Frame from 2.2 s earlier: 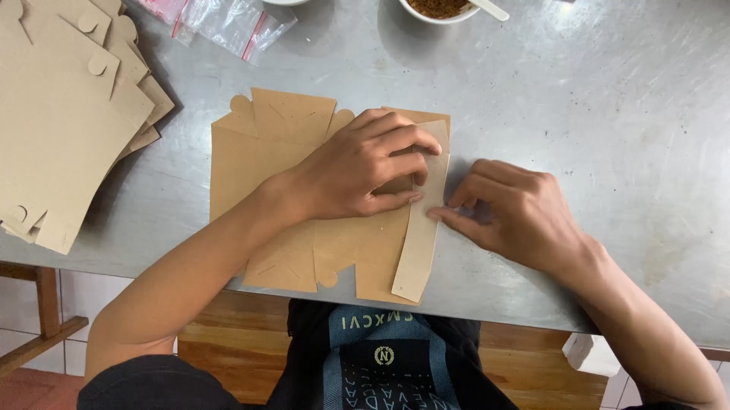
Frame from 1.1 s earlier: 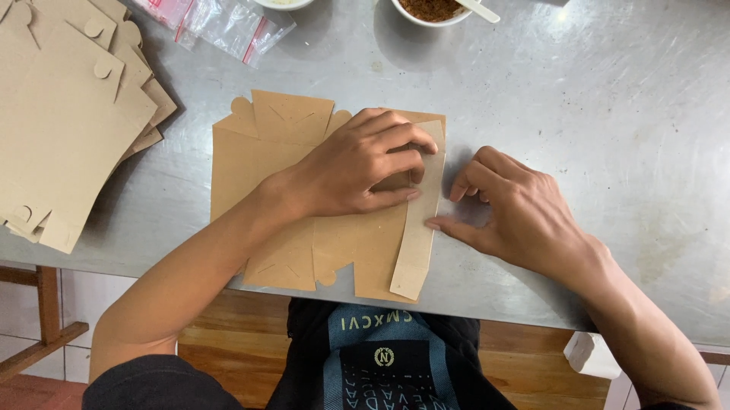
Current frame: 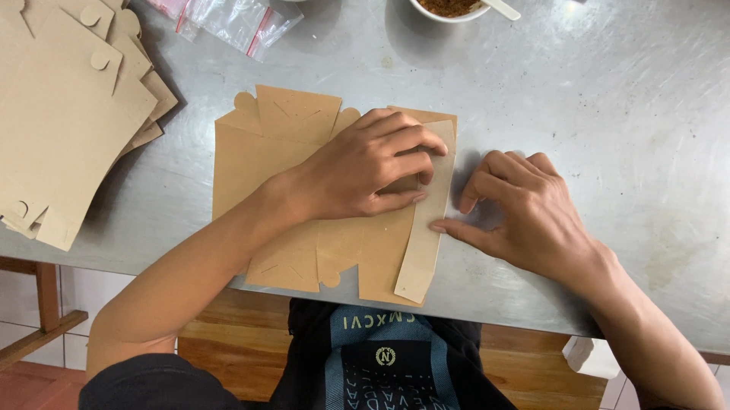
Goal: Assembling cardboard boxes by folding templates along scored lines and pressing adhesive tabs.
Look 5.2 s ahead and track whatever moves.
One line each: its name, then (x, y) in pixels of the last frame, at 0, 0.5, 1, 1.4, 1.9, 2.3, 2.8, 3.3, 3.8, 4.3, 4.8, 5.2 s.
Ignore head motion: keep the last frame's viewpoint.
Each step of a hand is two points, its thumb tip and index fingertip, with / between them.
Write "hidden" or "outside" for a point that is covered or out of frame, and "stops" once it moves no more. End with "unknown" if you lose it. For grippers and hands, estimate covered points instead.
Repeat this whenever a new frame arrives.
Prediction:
brown cardboard box template: (333, 198) (333, 198) (334, 198) (335, 198) (334, 197) (332, 196) (332, 196) (333, 195) (334, 195) (335, 193) (398, 192) (332, 186)
left hand: (426, 193)/(418, 180) (424, 192)/(414, 180) (437, 187)/(420, 178) (433, 184)/(420, 178) (430, 184)/(420, 177) (427, 185)/(415, 179) (428, 182)/(412, 178) (429, 182)/(416, 179) (432, 180)/(420, 174) (407, 152)/(421, 119) (327, 111)/(372, 102) outside
right hand: (435, 230)/(468, 208) (448, 162)/(483, 174) (444, 177)/(481, 188) (425, 245)/(465, 242) (419, 262)/(463, 248) (442, 199)/(480, 201) (446, 148)/(489, 176) (440, 200)/(478, 205) (427, 266)/(446, 238) (448, 227)/(444, 228) (573, 179)/(563, 183) (440, 220)/(472, 197)

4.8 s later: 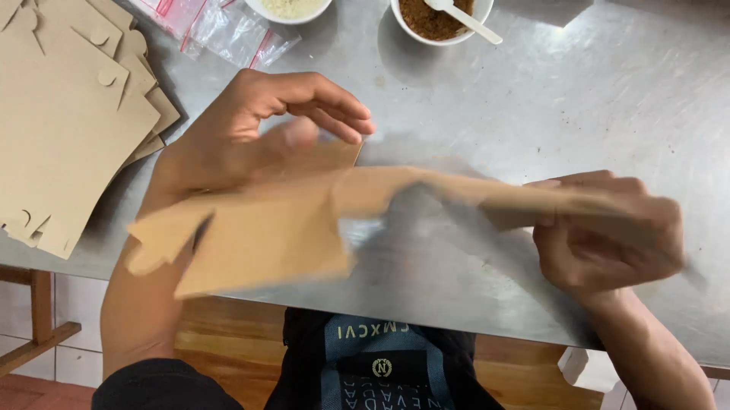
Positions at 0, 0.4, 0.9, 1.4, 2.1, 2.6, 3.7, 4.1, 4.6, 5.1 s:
brown cardboard box template: (388, 205) (324, 199) (337, 214) (330, 199) (335, 195) stops
left hand: (316, 131)/(361, 121) outside (362, 189)/(372, 156) (384, 184)/(393, 154) (416, 213)/(433, 144) (429, 240)/(458, 180) (419, 235)/(453, 183) stops
right hand: (551, 194)/(542, 197) (429, 232)/(459, 210) (455, 203)/(476, 130) (455, 207)/(470, 136) (459, 217)/(450, 187) (468, 190)/(464, 175) (471, 176)/(478, 175) (454, 165)/(476, 165) (453, 164)/(473, 164) (478, 174)/(472, 167)

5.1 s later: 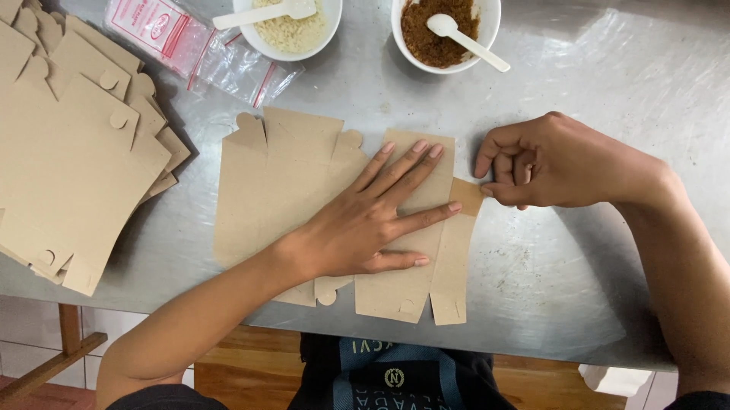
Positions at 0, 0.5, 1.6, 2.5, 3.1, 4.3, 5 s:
left hand: (432, 259)/(464, 206) (431, 260)/(465, 205) (431, 260)/(463, 205) (430, 258)/(464, 206) (431, 259)/(463, 205) (430, 258)/(465, 205) (439, 281)/(465, 201)
right hand: (490, 194)/(483, 186) (491, 194)/(483, 185) (462, 184)/(489, 187) (495, 199)/(485, 185) (461, 185)/(490, 186) (492, 198)/(483, 185) (461, 185)/(487, 185)

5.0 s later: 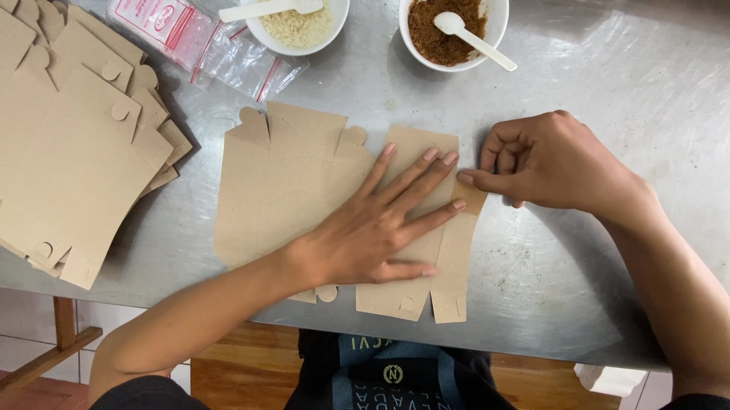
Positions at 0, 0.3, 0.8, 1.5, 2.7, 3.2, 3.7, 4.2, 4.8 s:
left hand: (440, 280)/(467, 200) (446, 341)/(488, 254) (450, 282)/(468, 238) (442, 278)/(465, 236) stops
right hand: (463, 184)/(489, 185) (459, 175)/(493, 184) (482, 226)/(471, 184) (454, 292)/(427, 166) (444, 298)/(428, 162) (455, 295)/(432, 158) (452, 290)/(432, 162) (423, 293)/(425, 161) (451, 292)/(422, 167)

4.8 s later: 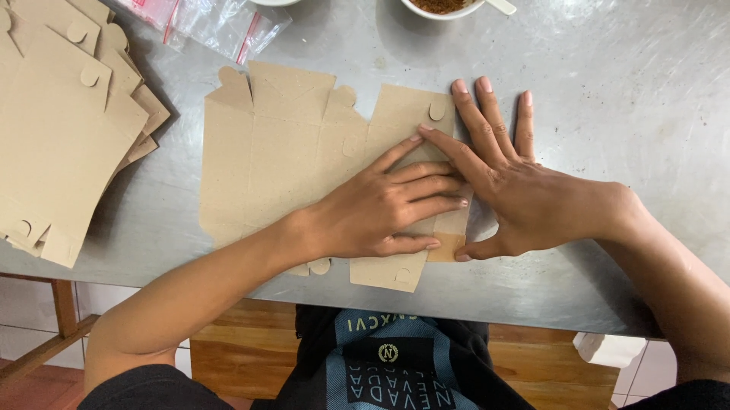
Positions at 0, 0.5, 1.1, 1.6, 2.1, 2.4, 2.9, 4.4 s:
left hand: (440, 245)/(463, 202) (441, 243)/(464, 202) (441, 238)/(462, 202) (441, 239)/(465, 201) (440, 239)/(464, 202) (441, 240)/(464, 201) (440, 240)/(464, 202) (440, 263)/(471, 222)
right hand: (452, 259)/(420, 124) (431, 254)/(419, 120) (427, 256)/(419, 120) (453, 264)/(419, 125) (452, 263)/(425, 120) (451, 264)/(430, 117) (453, 262)/(428, 118) (463, 229)/(432, 127)

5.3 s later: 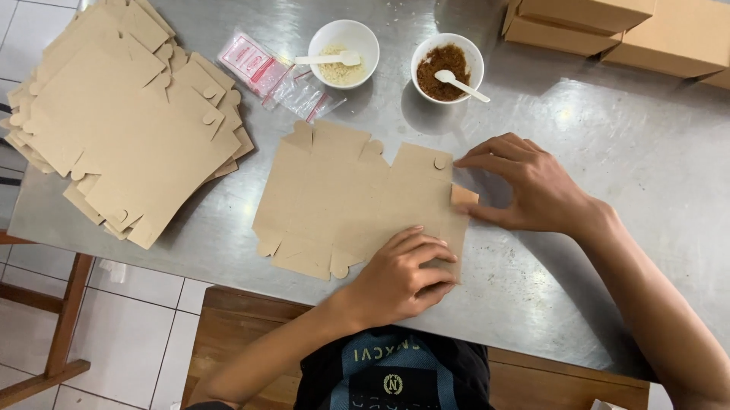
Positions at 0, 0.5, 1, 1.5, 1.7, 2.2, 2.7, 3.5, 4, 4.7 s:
brown cardboard box template: (363, 205) (356, 205) (340, 211) (340, 211) (340, 205) stops
left hand: (449, 285)/(449, 281) (426, 290)/(408, 293) (429, 289)/(424, 262) (422, 261)/(428, 219) (420, 270)/(434, 186) (412, 269)/(421, 205) (412, 247)/(416, 207) (410, 249)/(420, 206) (413, 246)/(418, 207) (415, 245)/(422, 203)
right hand: (458, 206)/(459, 168) (478, 173)/(446, 163) (440, 177)/(439, 170) (440, 184)/(436, 171) (444, 184)/(428, 171) (432, 174)/(435, 170) (436, 174)/(439, 166) (417, 181)/(443, 173) (431, 176)/(438, 173) (440, 178)/(439, 174)

